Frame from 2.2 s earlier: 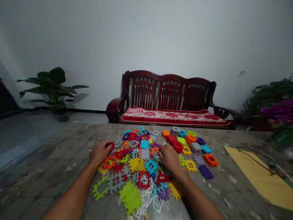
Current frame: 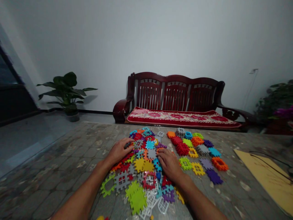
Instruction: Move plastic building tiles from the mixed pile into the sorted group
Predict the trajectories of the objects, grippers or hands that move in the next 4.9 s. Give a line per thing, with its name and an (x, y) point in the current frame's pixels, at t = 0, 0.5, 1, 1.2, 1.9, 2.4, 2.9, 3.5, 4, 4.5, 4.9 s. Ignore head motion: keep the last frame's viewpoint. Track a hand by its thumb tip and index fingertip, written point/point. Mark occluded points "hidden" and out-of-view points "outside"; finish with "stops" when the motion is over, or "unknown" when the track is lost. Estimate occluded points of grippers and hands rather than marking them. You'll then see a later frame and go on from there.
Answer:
gray lattice tile: (138, 144) (139, 144) (140, 143) (142, 143) (153, 150) (154, 152) (154, 153) (178, 136) (182, 129) stops
left hand: (133, 147)/(135, 142) (141, 146)/(142, 143) (139, 149)/(143, 138) (141, 149)/(146, 133) (149, 156)/(158, 136) (150, 158)/(158, 137) (151, 157)/(155, 135) (117, 141)/(117, 136) stops
right hand: (159, 157)/(156, 157) (159, 157)/(156, 157) (159, 157)/(155, 157) (159, 156)/(156, 156) (157, 157)/(155, 145) (156, 159)/(155, 145) (158, 159)/(158, 144) (177, 139)/(183, 129) (183, 133)/(187, 121) stops

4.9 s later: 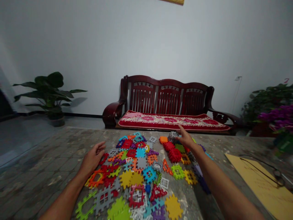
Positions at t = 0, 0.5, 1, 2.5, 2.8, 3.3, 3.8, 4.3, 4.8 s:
heap of mixed colorful tiles: (130, 173) (130, 173) (131, 179) (132, 174) (132, 173) (131, 174) (131, 176) (130, 177) (129, 178)
left hand: (104, 150)/(105, 144) (105, 151)/(105, 144) (103, 151)/(105, 144) (113, 154)/(117, 151) (109, 148)/(113, 145) (123, 152)/(122, 135) (126, 152)/(128, 136) (127, 152)/(129, 134) (129, 147)/(131, 132)
right hand: (175, 138)/(178, 125) (168, 144)/(168, 132) outside/(126, 215) (145, 150)/(144, 155) (142, 138)/(140, 136) (135, 135)/(136, 134) (137, 134)/(136, 137) (129, 134)/(132, 138) (128, 131)/(128, 132)

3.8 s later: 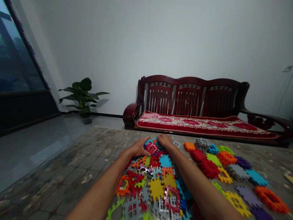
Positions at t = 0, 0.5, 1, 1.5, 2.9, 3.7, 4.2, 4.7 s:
heap of mixed colorful tiles: (153, 182) (153, 184) (153, 185) (155, 187) (154, 185) (152, 180) (151, 176) (150, 176)
left hand: (149, 156)/(150, 138) (150, 156)/(151, 136) (152, 151)/(154, 135) (154, 170)/(154, 145) outside/(162, 189) outside/(180, 198) (176, 214)/(174, 172) (128, 153)/(129, 147)
right hand: (159, 137)/(157, 139) (151, 136)/(154, 141) (151, 133)/(150, 135) (175, 147)/(168, 152) outside/(170, 190) (183, 185)/(181, 170) (180, 170)/(176, 159) (180, 169)/(176, 161)

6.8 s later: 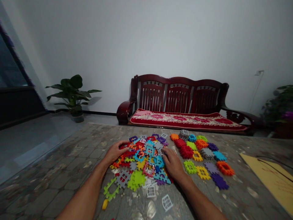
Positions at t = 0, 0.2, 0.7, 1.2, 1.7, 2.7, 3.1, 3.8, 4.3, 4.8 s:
red window tile: (140, 145) (140, 145) (140, 145) (140, 145) (140, 145) (141, 141) (153, 155) (154, 154) (157, 152) (186, 147)
left hand: (130, 148)/(129, 143) (129, 146)/(129, 142) (124, 140)/(125, 143) (123, 140)/(123, 138) (131, 145)/(132, 144) (138, 142)/(138, 139) (144, 153)/(147, 154) (149, 159)/(149, 152) (142, 146)/(143, 144) (119, 142)/(120, 142)
right hand: (164, 155)/(161, 151) (164, 155)/(161, 151) (164, 155)/(160, 150) (164, 155)/(161, 151) (164, 155)/(161, 151) (164, 155)/(161, 151) (165, 156)/(161, 150) (155, 160)/(155, 149) (161, 157)/(159, 144) (190, 149)/(187, 136)

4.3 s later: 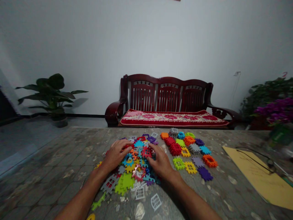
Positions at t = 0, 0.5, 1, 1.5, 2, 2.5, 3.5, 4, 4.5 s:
red window tile: (146, 152) (175, 145) (176, 145) (175, 146) stops
left hand: (131, 148)/(132, 146) (106, 146)/(108, 146) (107, 148)/(109, 147) (107, 148)/(109, 148) (108, 148)/(109, 148) (107, 148)/(109, 148) (120, 145)/(123, 143) (126, 150)/(130, 148) (127, 147)/(128, 148)
right hand: (150, 158)/(148, 144) (179, 146)/(176, 134) (180, 149)/(175, 137) (180, 151)/(174, 138) (181, 148)/(175, 138) (149, 156)/(147, 146) (149, 157)/(146, 153) (149, 158)/(145, 157) (150, 155)/(146, 157)

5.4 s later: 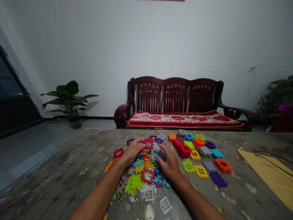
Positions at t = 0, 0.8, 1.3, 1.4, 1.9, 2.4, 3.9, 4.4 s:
red window tile: (149, 144) (167, 144) (184, 146) stops
left hand: (149, 145)/(145, 142) (142, 143)/(140, 141) (110, 147)/(111, 145) (111, 148)/(112, 146) (113, 149)/(115, 148) (115, 150)/(117, 149) (119, 146)/(119, 143) (118, 146)/(118, 142)
right hand: (158, 156)/(159, 145) (168, 150)/(167, 138) (188, 152)/(183, 139) (188, 152)/(183, 139) (188, 153)/(182, 141) (165, 152)/(162, 143) (160, 157)/(156, 155) (160, 156)/(157, 153)

